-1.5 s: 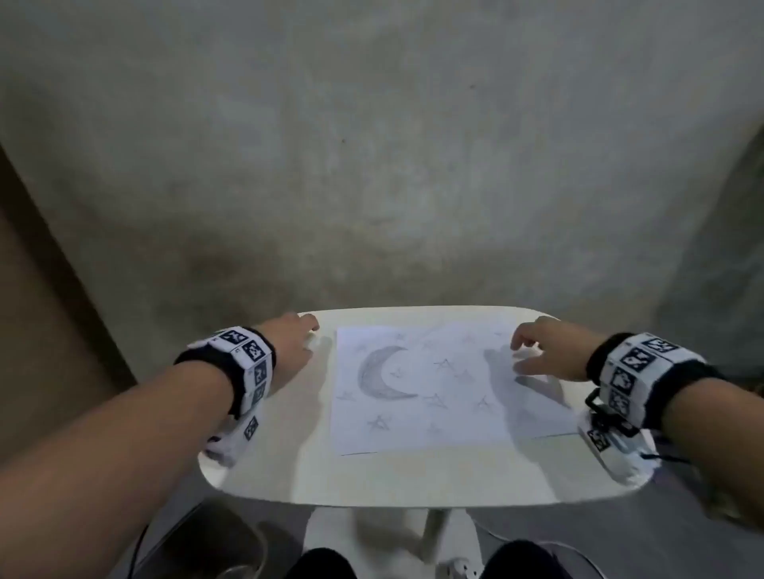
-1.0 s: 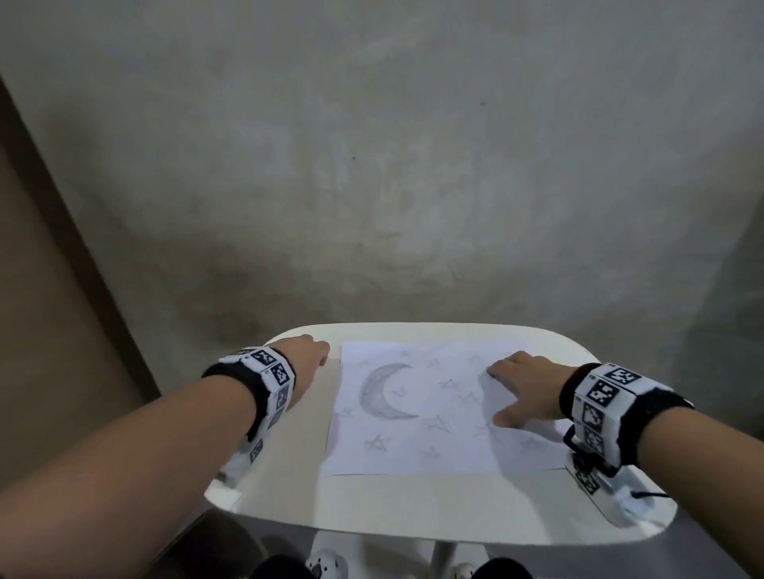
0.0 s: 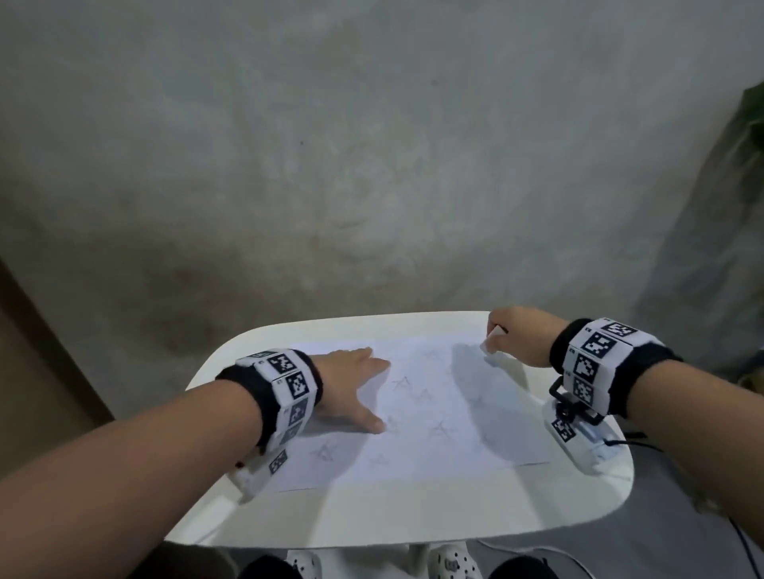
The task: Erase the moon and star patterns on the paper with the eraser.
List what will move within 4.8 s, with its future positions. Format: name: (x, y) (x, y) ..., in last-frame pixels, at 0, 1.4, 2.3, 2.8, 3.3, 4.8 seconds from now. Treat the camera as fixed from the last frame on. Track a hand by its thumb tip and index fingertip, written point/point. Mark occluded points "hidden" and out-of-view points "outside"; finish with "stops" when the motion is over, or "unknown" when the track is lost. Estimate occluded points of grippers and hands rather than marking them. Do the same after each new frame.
left hand: (383, 428)/(384, 358) (446, 434)/(447, 340) (448, 435)/(446, 341) (451, 438)/(449, 343) (432, 449)/(435, 347) (433, 449)/(438, 353)
right hand: (487, 343)/(491, 345) (467, 349)/(472, 344) (472, 345)/(468, 344) (480, 346)/(476, 352) (475, 356)/(474, 353) (448, 382)/(449, 384)

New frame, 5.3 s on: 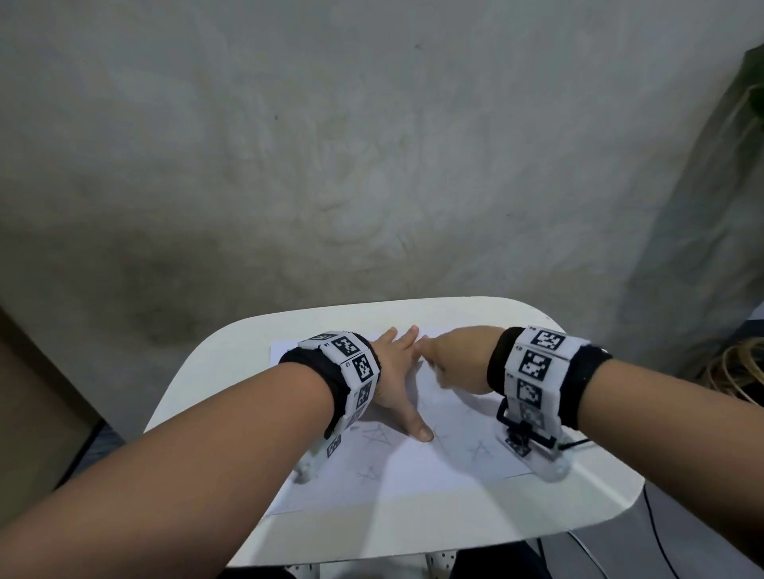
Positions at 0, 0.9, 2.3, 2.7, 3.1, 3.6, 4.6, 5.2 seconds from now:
left hand: (424, 438)/(429, 337) (429, 438)/(440, 345) (434, 458)/(447, 349) stops
right hand: (448, 370)/(438, 364) (480, 350)/(480, 350) (468, 397)/(466, 392) (488, 385)/(479, 380) (473, 408)/(469, 405) (483, 400)/(484, 402) (495, 395)/(496, 397) (472, 414)/(468, 409)

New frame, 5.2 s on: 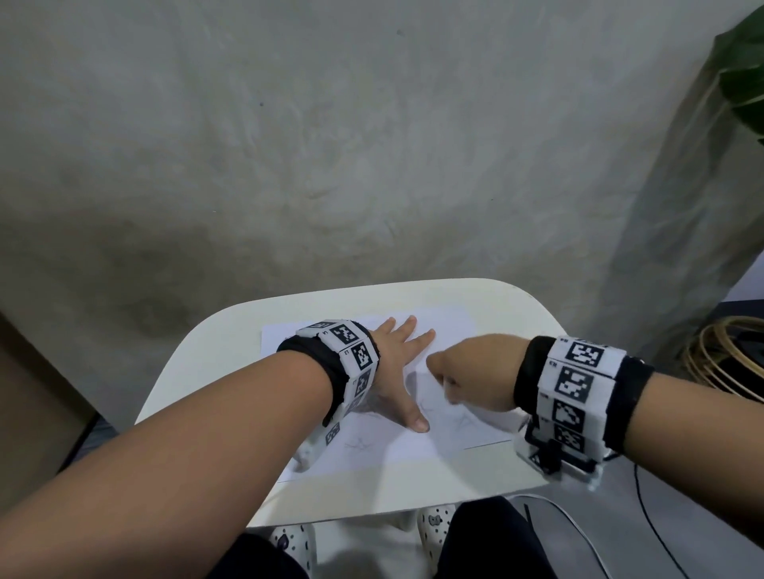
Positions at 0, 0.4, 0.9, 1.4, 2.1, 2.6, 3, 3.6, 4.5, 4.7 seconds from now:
white paper with moon and star drawings: (381, 382) (380, 377) (382, 357) stops
left hand: (421, 430)/(432, 328) (421, 422)/(431, 323) (423, 423)/(438, 341) (419, 424)/(435, 328) (419, 424)/(435, 328) (419, 424)/(435, 328) (419, 423)/(435, 328) (418, 425)/(434, 329) (421, 426)/(435, 329) (389, 425)/(406, 325)
right hand: (457, 385)/(454, 380) (471, 357)/(473, 359) (450, 361)/(437, 356) (465, 369)/(453, 352) (461, 371)/(460, 370) (460, 381)/(462, 378) (467, 391)/(465, 388) (472, 386)/(475, 385) (467, 352)/(461, 341) (468, 341)/(472, 343)

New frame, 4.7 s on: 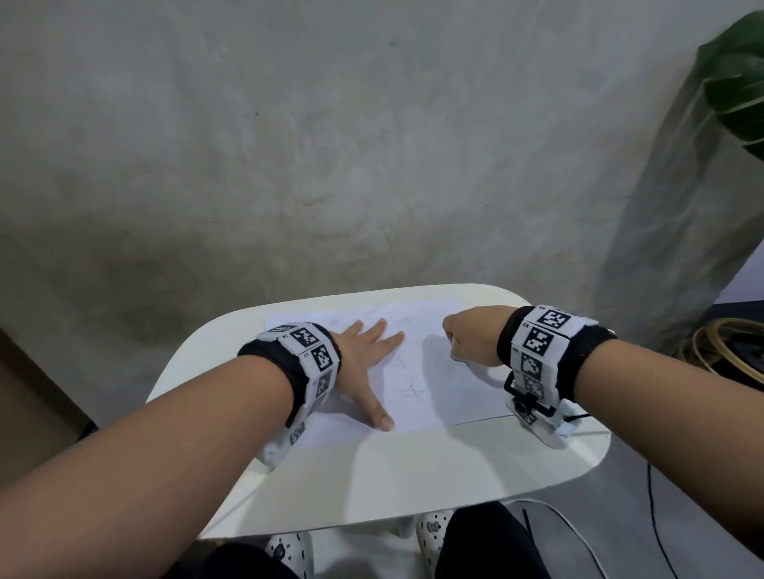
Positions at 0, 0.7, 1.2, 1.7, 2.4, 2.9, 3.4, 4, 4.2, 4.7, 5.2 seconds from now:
white paper with moon and star drawings: (381, 364) (381, 366) (379, 367) (378, 366) (378, 366) (378, 366) (383, 374) (378, 380) stops
left hand: (385, 431)/(402, 331) (383, 431)/(399, 332) (385, 428)/(400, 331) (387, 430)/(400, 333) (386, 430)/(402, 334) (384, 431)/(399, 333) (389, 441)/(403, 339) (369, 423)/(379, 326) stops
right hand: (463, 346)/(467, 348) (435, 370)/(429, 361) (420, 378)/(413, 367) (409, 389)/(405, 379) (397, 384)/(393, 369) (414, 385)/(412, 380) (435, 351)/(433, 345) (412, 360)/(415, 357) (406, 385)/(401, 377) (413, 361)/(410, 355) (412, 351)/(412, 344)

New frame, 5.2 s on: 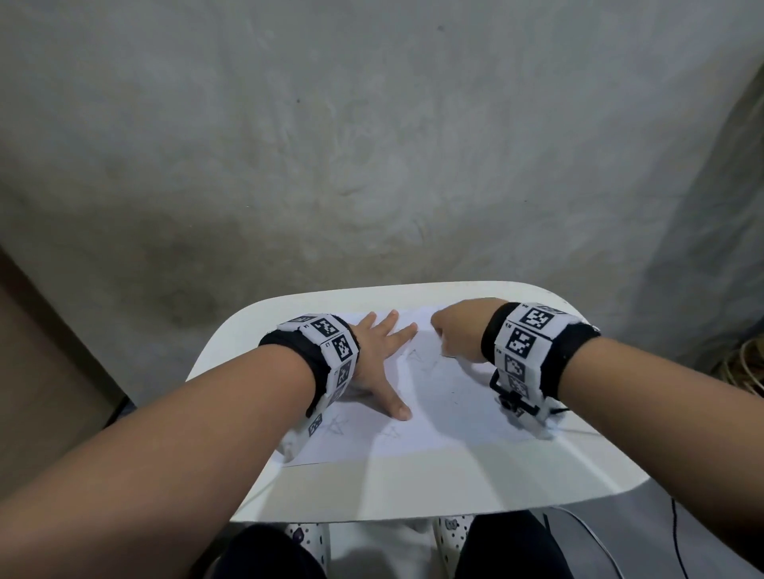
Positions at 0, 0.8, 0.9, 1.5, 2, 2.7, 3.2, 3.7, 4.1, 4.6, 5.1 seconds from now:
left hand: (402, 421)/(412, 322) (403, 420)/(413, 323) (403, 420)/(414, 326) (404, 419)/(413, 324) (403, 420)/(413, 323) (399, 429)/(414, 329) (422, 401)/(432, 311) (427, 401)/(435, 311) (426, 403)/(433, 314) (427, 402)/(434, 312) (428, 401)/(432, 322)
right hand: (447, 348)/(447, 341) (430, 358)/(430, 346) (417, 365)/(412, 352) (422, 367)/(424, 364) (439, 382)/(440, 376) (461, 324)/(464, 323) (468, 321)/(475, 322) (455, 327)/(460, 326) (454, 322)/(456, 317) (458, 318)/(464, 314) (438, 328)/(444, 326)

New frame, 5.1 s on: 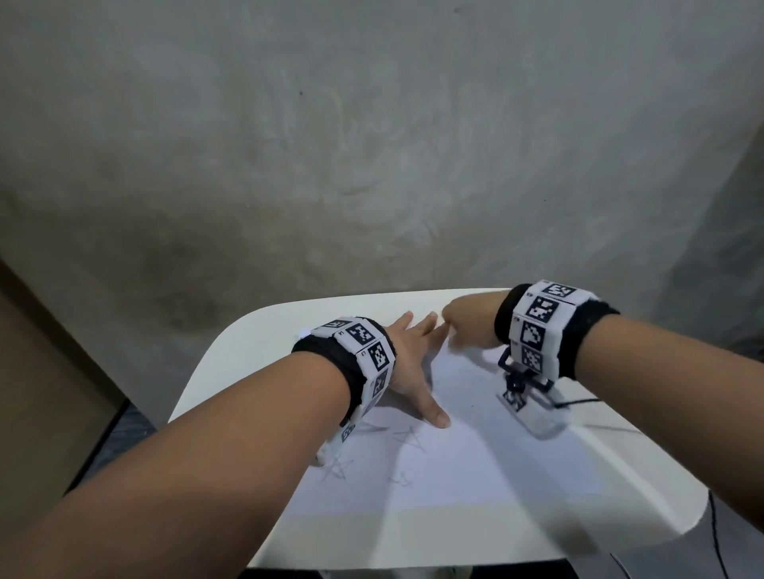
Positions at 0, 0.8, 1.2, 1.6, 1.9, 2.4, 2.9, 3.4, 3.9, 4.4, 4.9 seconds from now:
left hand: (442, 425)/(445, 334) (442, 426)/(446, 324) (442, 426)/(448, 324) (441, 426)/(445, 326) (414, 438)/(421, 329) stops
right hand: (452, 342)/(458, 339) (466, 338)/(476, 339) (460, 346)/(459, 336) (461, 355)/(460, 347) (470, 342)/(477, 345) (437, 371)/(428, 349) (447, 363)/(447, 355) (450, 365)/(451, 353) (451, 364)/(464, 359) (443, 370)/(446, 351) (432, 372)/(434, 356)

